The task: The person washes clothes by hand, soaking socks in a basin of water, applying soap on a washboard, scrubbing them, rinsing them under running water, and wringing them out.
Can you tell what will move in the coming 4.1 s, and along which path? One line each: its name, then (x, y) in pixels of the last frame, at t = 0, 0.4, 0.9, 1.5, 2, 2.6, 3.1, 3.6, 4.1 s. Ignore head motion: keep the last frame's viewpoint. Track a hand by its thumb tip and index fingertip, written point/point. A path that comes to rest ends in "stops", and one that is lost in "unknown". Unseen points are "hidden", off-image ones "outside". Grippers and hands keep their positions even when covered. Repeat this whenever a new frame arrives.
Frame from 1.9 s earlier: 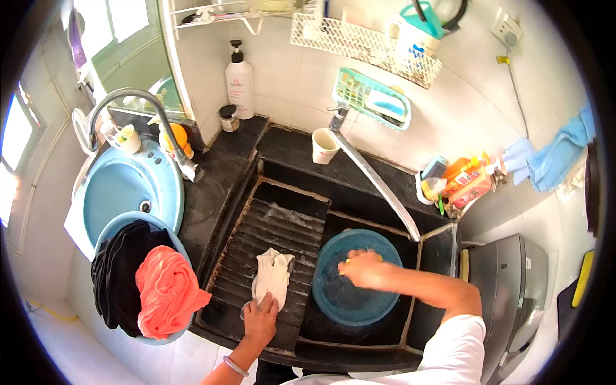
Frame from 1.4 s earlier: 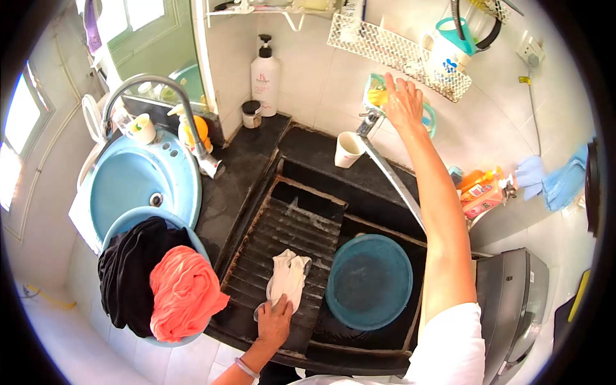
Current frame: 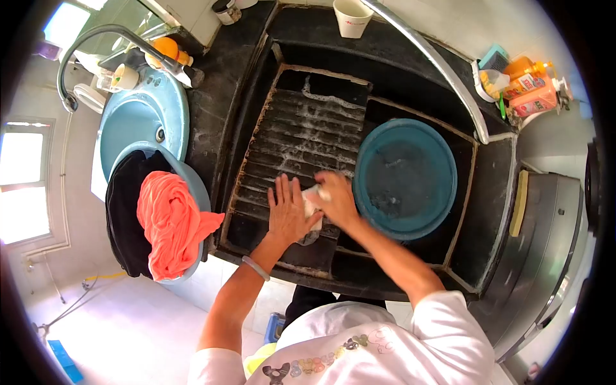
pair of white socks: (313, 201) (309, 205) (307, 199) (307, 197) (307, 196) (310, 183) (312, 188) (322, 174) (319, 179)
left hand: (315, 212)/(295, 182) (316, 214)/(293, 187) (317, 207)/(293, 179) (313, 208)/(294, 178) (312, 205)/(296, 173) (318, 200)/(296, 168) stops
right hand: (309, 193)/(317, 184) (307, 208)/(316, 207) (304, 189)/(308, 185) (305, 161)/(312, 161) (302, 197)/(309, 194) (297, 139)/(308, 142) (304, 152)/(310, 151) (391, 127)/(390, 128) (312, 146)/(321, 145)

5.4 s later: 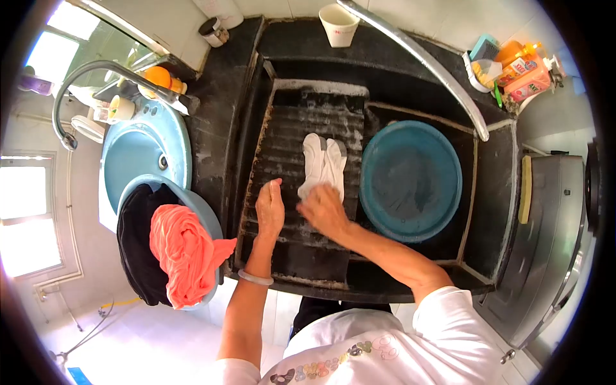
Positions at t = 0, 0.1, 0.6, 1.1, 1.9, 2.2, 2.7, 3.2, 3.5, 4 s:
pair of white socks: (323, 169) (321, 181) (319, 204) (320, 214) (320, 216) (329, 190) (332, 185) (316, 208) (319, 212) (313, 200)
left hand: (273, 184)/(278, 182) (279, 182)/(280, 178) (326, 220)/(311, 193) (329, 217)/(309, 187) (326, 218)/(303, 190) (328, 218)/(302, 191) (335, 209)/(320, 179) (309, 221)/(300, 205) (327, 214)/(305, 191) (321, 211)/(301, 186)
right hand: (299, 209)/(309, 206) (297, 235)/(308, 234) (329, 187)/(331, 185) (313, 215)/(322, 215) (319, 217)/(326, 213) (381, 133)/(383, 138) (422, 161)/(414, 162) (308, 164)/(312, 155) (319, 216)/(323, 215) (298, 177)/(305, 174)

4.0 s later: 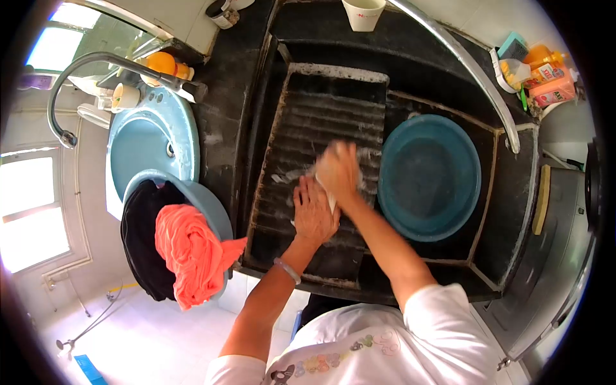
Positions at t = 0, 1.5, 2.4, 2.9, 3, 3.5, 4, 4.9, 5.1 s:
pair of white socks: (328, 194) (344, 191) (337, 211) (334, 210) (329, 211) (332, 198) (336, 199) (345, 171) (339, 172)
left hand: (336, 206)/(317, 179) (348, 213)/(324, 183) (346, 224)/(315, 191) (340, 218)/(318, 191) (337, 216)/(317, 188) (339, 213)/(317, 184) (340, 212)/(319, 183) (334, 196)/(333, 179) (328, 199)/(337, 186)
right hand: (314, 169)/(321, 166) (433, 160)/(421, 158) (325, 183)/(336, 182) (333, 209)/(337, 195) (324, 210)/(331, 213) (319, 162)/(323, 161) (329, 156)/(337, 158) (381, 162)/(361, 170) (448, 165)/(437, 164)

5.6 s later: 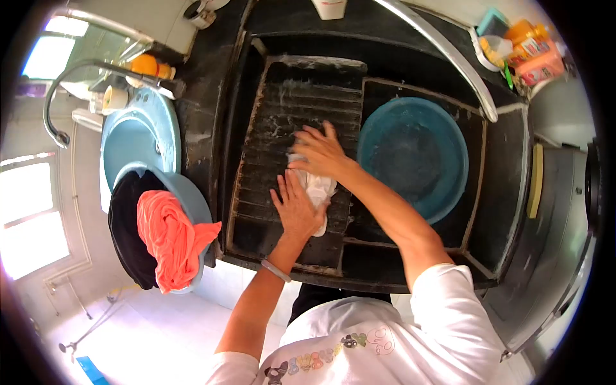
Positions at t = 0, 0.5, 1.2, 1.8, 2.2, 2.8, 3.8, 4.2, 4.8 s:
pair of white socks: (317, 188) (310, 188) (309, 181) (320, 172) (320, 163) (316, 184) (309, 187) (307, 187) (324, 168)
left hand: (326, 199)/(292, 172) (317, 208)/(292, 179) (316, 203)/(294, 176) (316, 203)/(295, 176) (305, 184)/(305, 169) (325, 201)/(295, 170) (316, 196)/(297, 165) (315, 195)/(297, 163) (320, 186)/(312, 162)
right hand: (292, 159)/(301, 148) (312, 157)/(321, 158) (302, 135)/(307, 130) (407, 123)/(401, 127) (383, 131)/(376, 131) (310, 158)/(321, 154) (303, 194)/(312, 195) (300, 195)/(308, 196) (365, 135)/(340, 147)

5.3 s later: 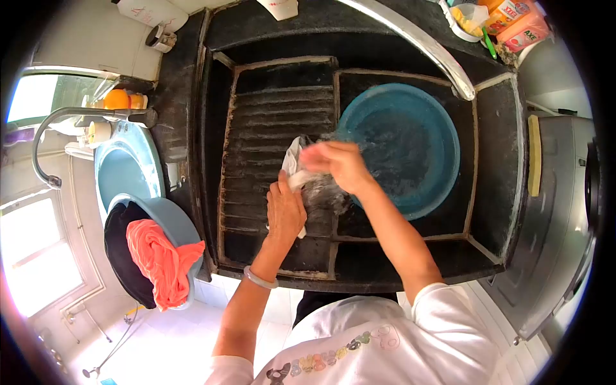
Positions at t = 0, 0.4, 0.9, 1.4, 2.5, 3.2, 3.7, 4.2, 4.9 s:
pair of white socks: (295, 174) (274, 179) (280, 180) (285, 184) (295, 174) (298, 162) (292, 174) (288, 195) (284, 182)
left hand: (297, 194)/(282, 171) (299, 194)/(271, 172) (295, 197)/(265, 177) (298, 195)/(268, 171) (296, 185)/(273, 169) (312, 178)/(315, 163) (298, 193)/(274, 170) (295, 205)/(272, 182) (300, 221)/(280, 203)
right hand: (322, 141)/(309, 149) (271, 158)/(279, 156) (260, 134)/(267, 129) (267, 149)/(278, 151) (380, 150)/(362, 155) (314, 126)/(315, 139) (276, 125)/(286, 123) (271, 171)/(278, 165) (353, 111)/(355, 108)

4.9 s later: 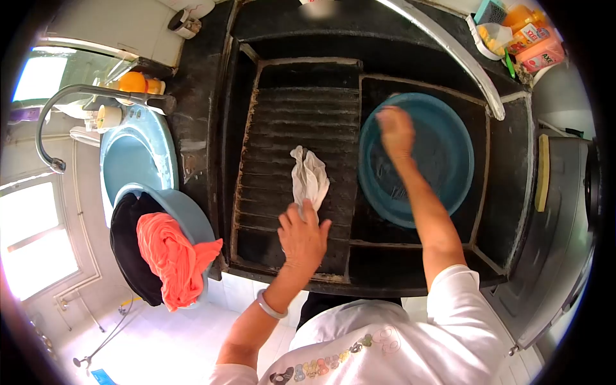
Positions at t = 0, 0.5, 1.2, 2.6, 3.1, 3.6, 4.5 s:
pair of white socks: (309, 183) (309, 188) (318, 228) (321, 184) (322, 186) (320, 209) (303, 165)
long chrome swivel faucet: (452, 45) (452, 45) (452, 45) hidden (321, 65) (300, 72) (300, 72)
left hand: (322, 223)/(303, 203) (312, 198)/(292, 182) (320, 213)/(294, 187) (322, 208)/(300, 182) (321, 206)/(298, 180) (316, 200)/(287, 177) (327, 199)/(292, 172)
right hand: (381, 116)/(382, 114) (280, 146)/(288, 143) (299, 190)/(307, 187) outside (306, 101)/(337, 123) (304, 174)/(309, 168) (288, 130)/(292, 123)

